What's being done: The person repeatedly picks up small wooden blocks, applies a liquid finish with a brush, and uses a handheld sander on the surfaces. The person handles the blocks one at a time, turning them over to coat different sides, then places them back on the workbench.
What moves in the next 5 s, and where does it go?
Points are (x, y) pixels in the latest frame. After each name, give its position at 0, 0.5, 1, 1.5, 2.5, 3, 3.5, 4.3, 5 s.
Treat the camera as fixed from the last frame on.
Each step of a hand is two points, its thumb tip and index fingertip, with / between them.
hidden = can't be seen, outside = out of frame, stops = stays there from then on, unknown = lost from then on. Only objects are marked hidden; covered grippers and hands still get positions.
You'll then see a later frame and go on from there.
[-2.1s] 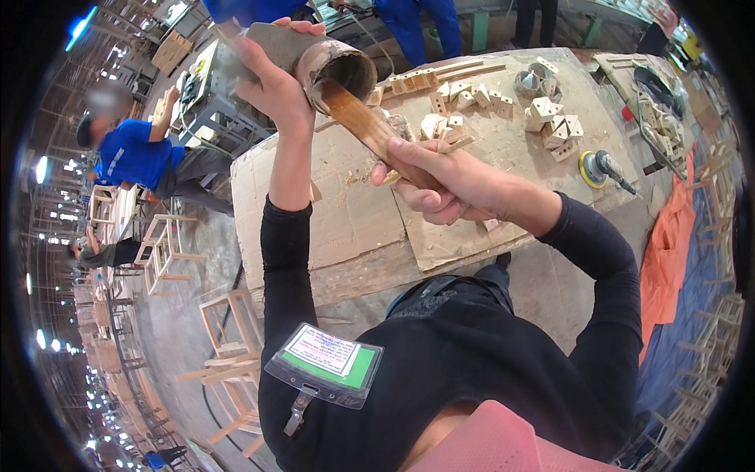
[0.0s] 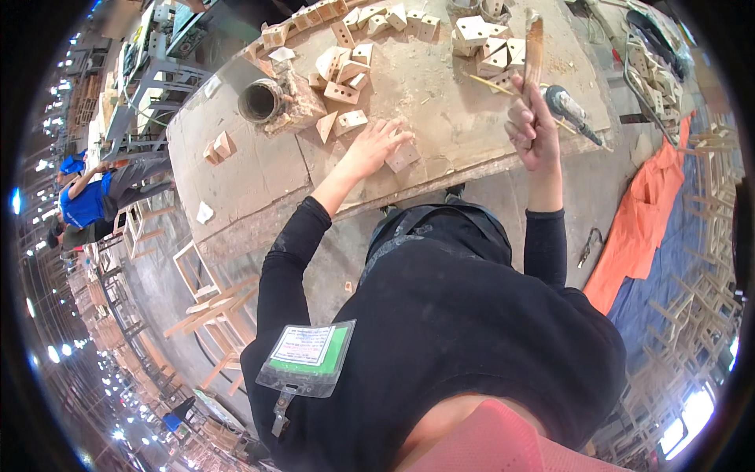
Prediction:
flat brown scraper: (533, 57) (493, 55) (462, 68) (429, 67) (412, 82) (411, 81) (407, 72) (304, 40) (227, 78)
thin wooden applicator stick: (501, 88) (495, 84) (472, 102) (444, 108) (493, 39) (481, 39) (472, 40) (460, 36) (454, 73)
drilled wooden corner blocks: (401, 153) (373, 134) (364, 148) (397, 160) (396, 176) (402, 189) (404, 178) (383, 115) (349, 78)
left hand: (386, 148)/(409, 132) (391, 152)/(363, 120) (333, 158)/(351, 126) (388, 178)/(394, 130) (393, 216)/(410, 148) (399, 231)/(418, 163) (407, 219)/(418, 144) (407, 146)/(371, 83) (394, 100)/(322, 58)
right hand: (539, 88)/(512, 80) (492, 66)/(463, 59) (452, 83)/(427, 77) (419, 102)/(397, 94) (495, 37)/(482, 28) (484, 40)/(472, 32) (476, 33)/(463, 37) (467, 28)/(475, 41) (465, 72)/(470, 72)

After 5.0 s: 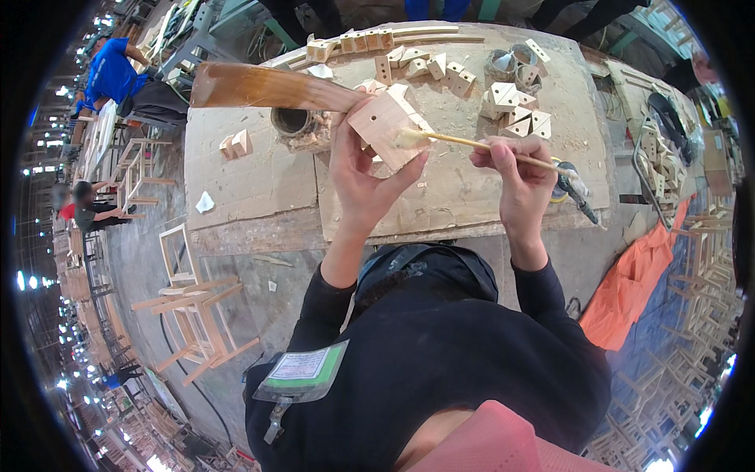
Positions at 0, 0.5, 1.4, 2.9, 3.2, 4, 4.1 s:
flat brown scraper: (277, 90) (271, 95) (316, 59) (418, 77) (459, 94) (463, 101) (463, 103)
thin wooden applicator stick: (486, 146) (469, 176) (496, 127) (519, 130) stops
drilled wooden corner blocks: (390, 127) (389, 120) (407, 142) (404, 128) (412, 142) stops
left hand: (426, 159)/(371, 100) (424, 145)/(365, 95) (428, 181)/(404, 103) (357, 122)/(421, 102) (351, 117)/(442, 112) (370, 113)/(437, 107) (368, 114)/(437, 106)
right hand: (496, 148)/(500, 149) (464, 183)/(477, 178) (498, 126)/(496, 128) (536, 128)/(530, 133) (534, 131)/(529, 135) (527, 133)/(530, 132) (529, 128)/(531, 126)

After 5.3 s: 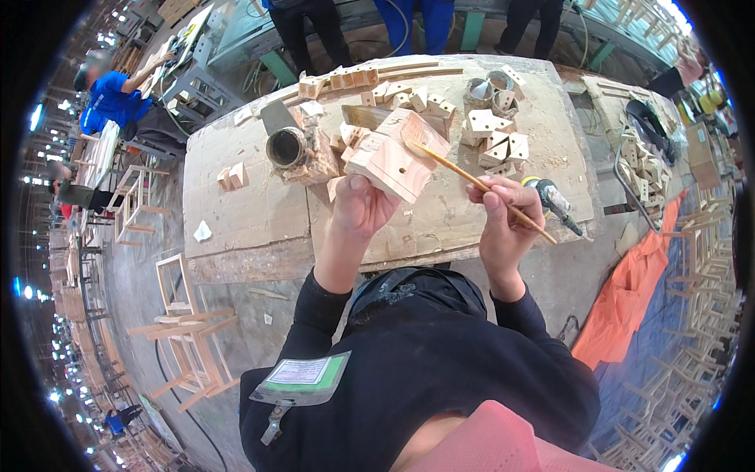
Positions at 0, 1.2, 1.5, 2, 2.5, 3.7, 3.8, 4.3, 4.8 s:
flat brown scraper: (368, 118) (359, 119) (358, 119) (361, 123) (362, 124) (335, 116) (356, 121) (412, 139) (452, 138)
thin wooden applicator stick: (481, 185) (459, 206) (467, 197) (461, 197) (478, 188) (520, 182) (517, 169) (461, 165) (481, 163)
drilled wooden corner blocks: (398, 155) (396, 153) (393, 153) (396, 156) (394, 159) (378, 168) (396, 189) (419, 222) (213, 125)
left hand: (345, 180)/(384, 134) (352, 181)/(386, 137) (352, 181)/(384, 133) (350, 183)/(384, 138) (347, 186)/(382, 138) (375, 198)/(373, 139) (394, 228)/(406, 160) (398, 253)/(422, 198) (221, 135)/(207, 115)
right hand: (486, 196)/(498, 193) (466, 214)/(477, 210) (473, 209)/(483, 206) (463, 208)/(474, 205) (478, 196)/(486, 195) (528, 193)/(521, 197) (529, 163)/(510, 156) (430, 161)/(433, 160) (456, 146)/(456, 147)

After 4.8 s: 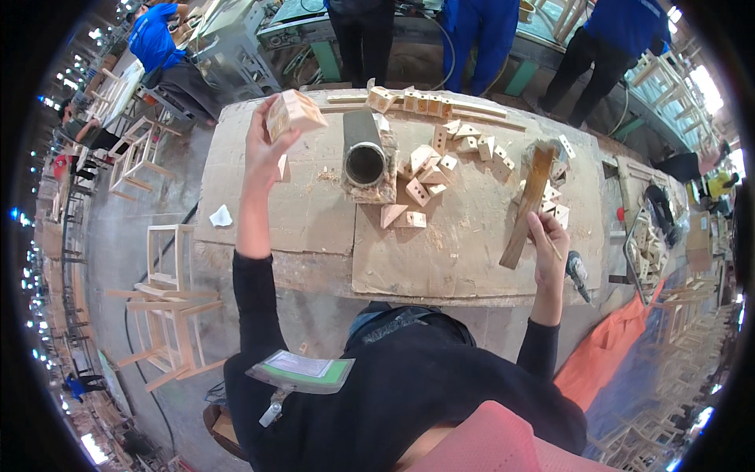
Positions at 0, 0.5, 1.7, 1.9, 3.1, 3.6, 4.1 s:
flat brown scraper: (528, 206) (535, 239) (462, 200) (455, 192) (471, 227) (465, 229) (457, 225)
thin wooden applicator stick: (547, 236) (540, 269) (534, 253) (569, 242) (552, 244) (552, 230) (547, 212)
drilled wooden corner blocks: (294, 116) (342, 97) stops
left hand: (301, 131)/(280, 98) (352, 93)/(326, 90) (455, 247)/(453, 224) (445, 247)/(436, 212) (458, 284)/(478, 274) (446, 289)/(464, 280) (430, 282)/(454, 274)
right hand: (531, 216)/(528, 214) (527, 242)/(524, 242) (536, 227)/(526, 206) (605, 251)/(582, 213) (562, 249)/(555, 239) (564, 239)/(557, 227) (556, 218)/(550, 209)

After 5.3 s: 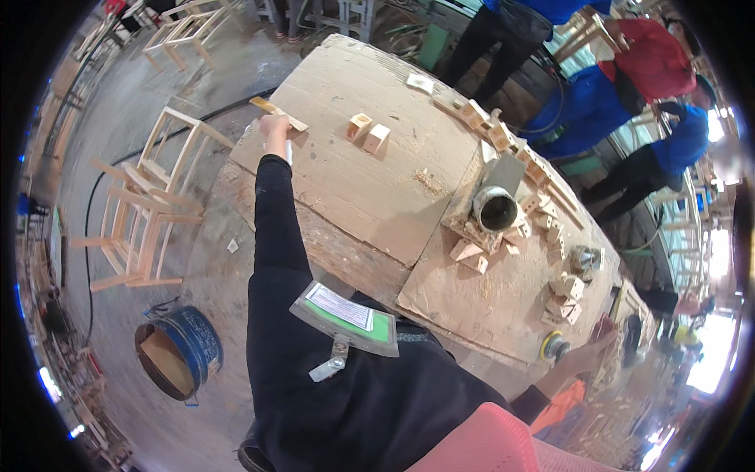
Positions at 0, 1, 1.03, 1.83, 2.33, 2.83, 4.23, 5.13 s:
flat brown scraper: (278, 114) (307, 132) stops
thin wooden applicator stick: hidden (585, 357) (585, 358) (574, 342) (579, 339) (578, 341) (582, 359) (594, 353)
drilled wooden corner blocks: (567, 286) (565, 286) (565, 285) (564, 310) (560, 306) (558, 315) (542, 311) (546, 312)
left hand: (287, 114)/(283, 117) (567, 303)/(572, 276) (567, 302)/(571, 275) (567, 335)/(583, 293) (561, 336)/(569, 293) (558, 330)/(571, 308) (546, 339)/(557, 289) (553, 306)/(573, 303)
right hand: (615, 333)/(615, 323) (590, 361)/(587, 352) (590, 362)/(587, 352) (575, 333)/(585, 315) (571, 332)/(582, 315) (567, 335)/(579, 319) (591, 367)/(581, 355) (599, 361)/(597, 357)

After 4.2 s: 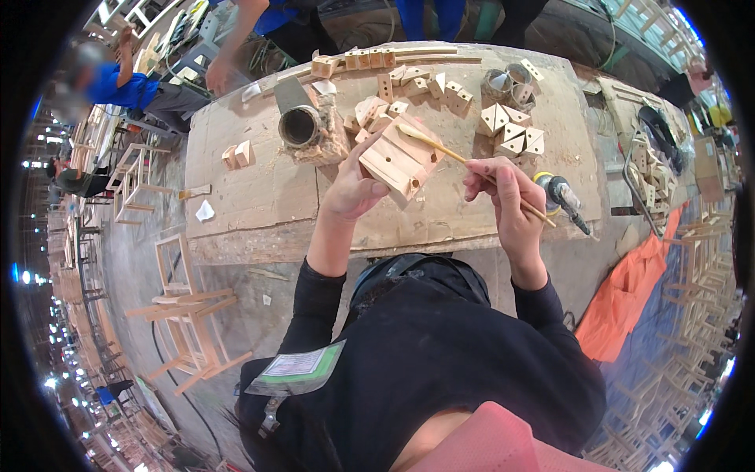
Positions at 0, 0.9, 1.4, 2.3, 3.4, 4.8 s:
thin wooden applicator stick: (477, 168) (502, 147) (495, 165) (492, 169) (497, 178) (482, 182)
drilled wooden corner blocks: (400, 159) (393, 157) (394, 159) (398, 163) (396, 163) (390, 142)
left hand: (383, 182)/(396, 126) (338, 149)/(410, 122) (336, 158)/(403, 118) (345, 166)/(413, 128) (339, 152)/(413, 130) (426, 169)/(352, 121)
right hand: (505, 169)/(472, 164) (521, 151)/(518, 149) (513, 166)/(511, 166) (512, 169)/(510, 167) (516, 173)/(515, 174) (493, 194)/(503, 192)

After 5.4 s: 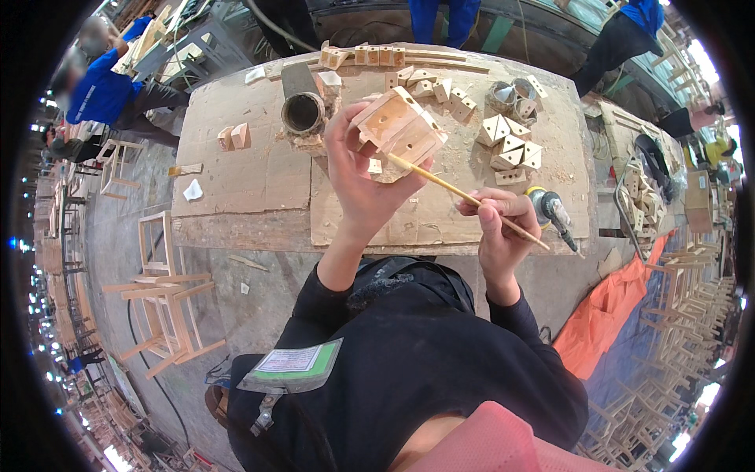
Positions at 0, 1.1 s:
thin wooden applicator stick: (467, 197) (469, 182)
drilled wooden corner blocks: (399, 132) (390, 120)
left hand: (430, 166)/(362, 104) (408, 157)/(344, 107)

